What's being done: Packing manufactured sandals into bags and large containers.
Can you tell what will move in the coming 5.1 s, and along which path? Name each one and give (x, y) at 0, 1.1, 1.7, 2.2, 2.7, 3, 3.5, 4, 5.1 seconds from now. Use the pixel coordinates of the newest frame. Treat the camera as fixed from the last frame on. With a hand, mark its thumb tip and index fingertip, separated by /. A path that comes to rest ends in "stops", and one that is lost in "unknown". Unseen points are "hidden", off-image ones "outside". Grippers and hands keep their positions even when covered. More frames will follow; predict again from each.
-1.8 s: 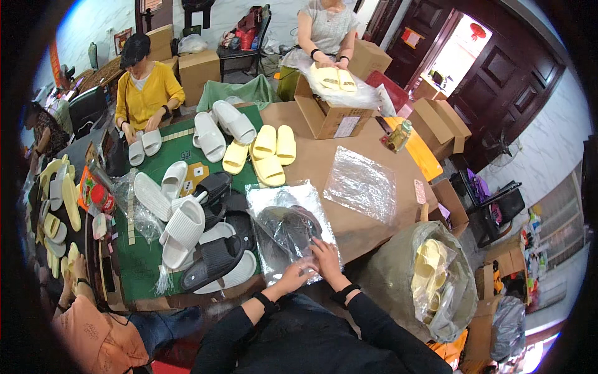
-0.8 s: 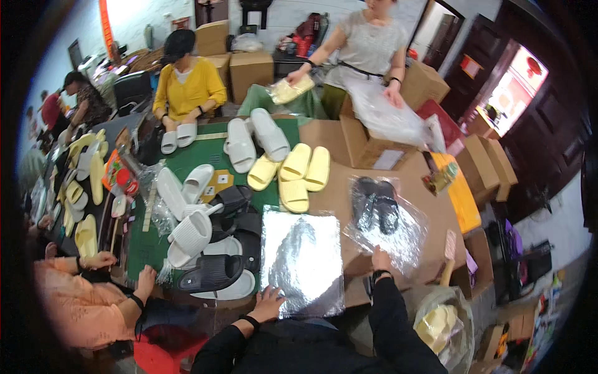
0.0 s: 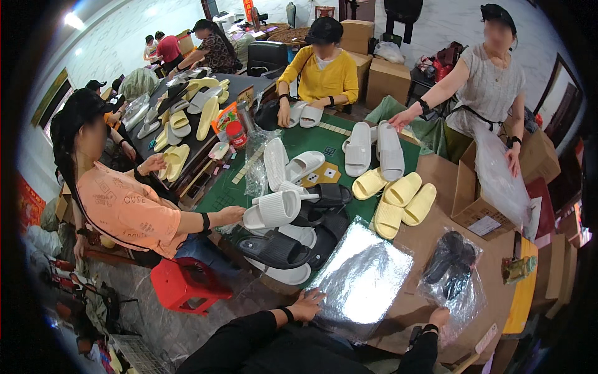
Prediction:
bagged pair of black sandals: (450, 264) (454, 265) (400, 289) (382, 288) (396, 277) (442, 261) (445, 276) stops
clear plastic bag: (455, 292) (446, 274) (376, 313) (354, 284) (352, 291) (364, 290) (374, 289) (362, 284) (361, 286)
pair of black sandals: (285, 248) (285, 248) (285, 248) (285, 248) (285, 248) (285, 248) (285, 248) (285, 248) (347, 241)
left hand: (313, 314)/(318, 310) (305, 309)/(312, 311) (344, 299)/(348, 293) (329, 290)/(328, 288) (335, 286)/(333, 290) (336, 286)/(335, 289) (335, 287)/(333, 289) (326, 291)/(322, 287) (335, 247)/(343, 243)
right hand: (441, 309)/(442, 309) (450, 292)/(451, 292) (355, 299)/(358, 298) (343, 301)/(361, 297) (408, 283)/(407, 279) (475, 275)/(478, 268) (392, 296)/(390, 283) (341, 287)/(349, 278) (342, 288)/(350, 273)

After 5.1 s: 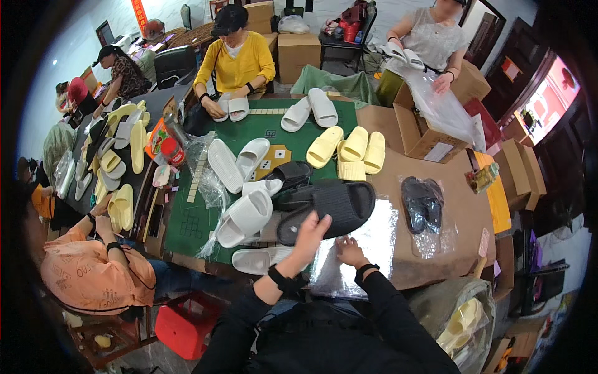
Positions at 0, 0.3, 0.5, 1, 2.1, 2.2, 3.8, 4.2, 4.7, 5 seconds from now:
clear plastic bag: (355, 248) (355, 248) (355, 248) (355, 248) (355, 248) (355, 248) (365, 241) (367, 238) (379, 229) (381, 233)
pair of black sandals: (327, 209) (366, 230) (361, 235) (360, 237) (358, 241) (355, 239) (341, 278) (343, 287) (365, 272) (364, 265)
left hand: (328, 218)/(331, 211) (362, 264)/(370, 251) (336, 284)/(337, 285) (327, 291)/(339, 284) (312, 287)/(323, 278) (312, 287)/(323, 278) (322, 257)/(325, 249) (334, 245)/(335, 238) (347, 247)/(349, 242) (351, 249)/(360, 241)
right hand: (338, 255)/(338, 238) (340, 268)/(342, 254) (346, 277)/(348, 266) (363, 246)/(361, 231) (356, 249)/(361, 244) (355, 248)/(360, 244) (355, 295)/(351, 293) (356, 297)/(351, 294) (359, 287)/(361, 281) (352, 281)/(358, 275)

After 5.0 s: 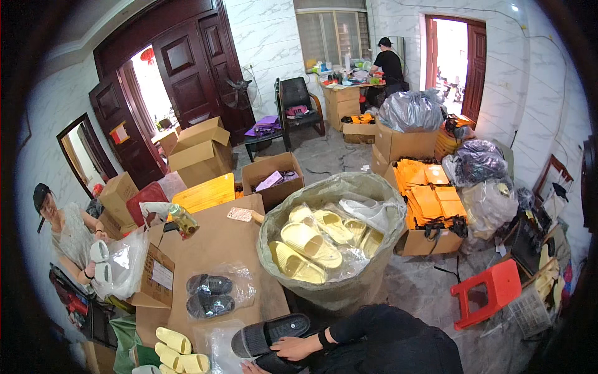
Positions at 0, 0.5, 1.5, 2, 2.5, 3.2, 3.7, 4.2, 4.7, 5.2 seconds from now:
clear plastic bag: (234, 348) (236, 356) (243, 355) (236, 344) (194, 289) (207, 288) stops
pair of black sandals: (276, 345) (263, 339) (243, 355) (236, 346) (195, 290) (206, 287) stops
left hand: (257, 368)/(248, 362) (267, 357)/(256, 349) outside/(233, 370) (254, 364)/(240, 362) outside outside outside outside unknown
right hand: (288, 359)/(282, 355) (283, 354)/(275, 348) (257, 369)/(245, 373) (209, 337)/(214, 337) (198, 312)/(197, 309) (267, 329)/(263, 320) (256, 335)/(244, 325) (263, 366)/(259, 363) outside outside/(274, 373)

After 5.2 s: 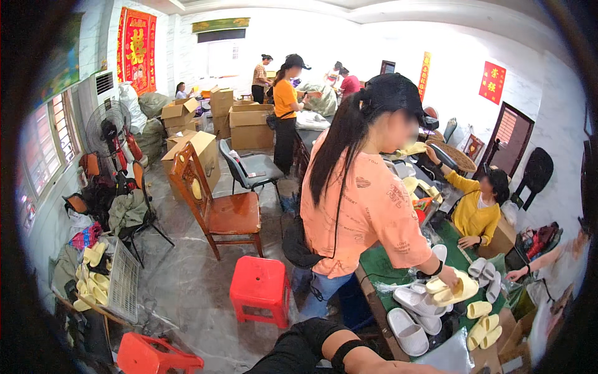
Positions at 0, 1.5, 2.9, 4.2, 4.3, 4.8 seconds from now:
pair of yellow sandals: (452, 288) (452, 288) (452, 288) (497, 350) (478, 364) (488, 355)
left hand: (440, 373)/outside outside (393, 353)/(396, 345) outside/(448, 369) outside outside
right hand: (408, 362)/(412, 361) outside (412, 372)/(420, 368) outside outside outside

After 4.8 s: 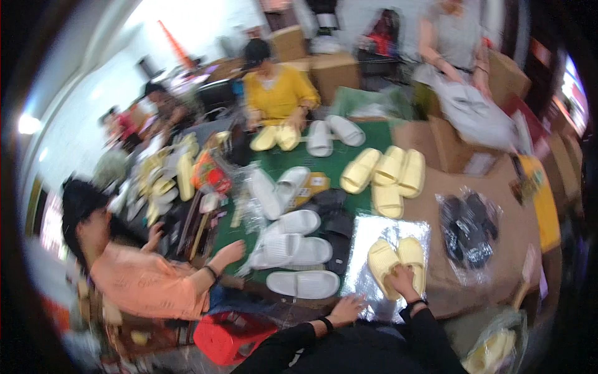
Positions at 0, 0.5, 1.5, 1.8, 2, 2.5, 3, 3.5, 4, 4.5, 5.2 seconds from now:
pair of yellow sandals: (396, 266) (392, 261) (389, 304) (406, 284) (403, 279) (399, 249) (381, 246) (433, 229) (435, 211) stops
clear plastic bag: (386, 266) (386, 266) (385, 243) (380, 240) (387, 240) (396, 242) (380, 253) (449, 224) (443, 218) stops
pair of white ribbed sandals: (283, 238) (283, 238) (283, 238) (283, 238) (283, 238) (283, 238) (283, 238) (283, 238) (283, 238) (286, 236) (301, 233)
left hand: (358, 313)/(367, 304) (365, 303)/(370, 288) (371, 276)/(377, 267) (375, 279)/(386, 265) (378, 280)/(391, 265) (370, 296)/(386, 291) (372, 280)/(379, 275) (370, 305)/(378, 293) (291, 277)/(275, 261) (280, 236)/(275, 228) (299, 227)/(305, 229)
right hand: (388, 275)/(393, 270) (400, 268)/(398, 260) (398, 313)/(396, 307) (403, 297)/(407, 289) (396, 293)/(399, 282) (388, 272)/(395, 260) (379, 298)/(380, 278) (462, 214)/(474, 195) (448, 248)/(460, 242) (367, 305)/(371, 292) (355, 304)/(360, 292)

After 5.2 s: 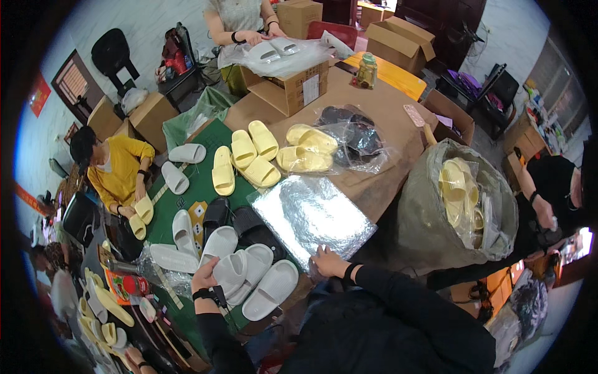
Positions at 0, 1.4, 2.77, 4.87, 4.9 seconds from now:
clear plastic bag: (357, 133) (357, 133) (357, 133) (363, 110) (363, 107)
pair of black sandals: (357, 133) (357, 133) (357, 133) (364, 110) (364, 107)
pair of white ribbed sandals: (225, 264) (313, 206) (321, 220) stops
left hand: (219, 260)/(225, 258) (297, 207)/(298, 208) (319, 241)/(314, 235) (312, 262)/(312, 253) (310, 263)/(311, 255)
right hand: (320, 267)/(312, 256) (316, 249)/(311, 246) (327, 150)/(328, 140) (344, 108)/(344, 106) (342, 104)/(342, 102)

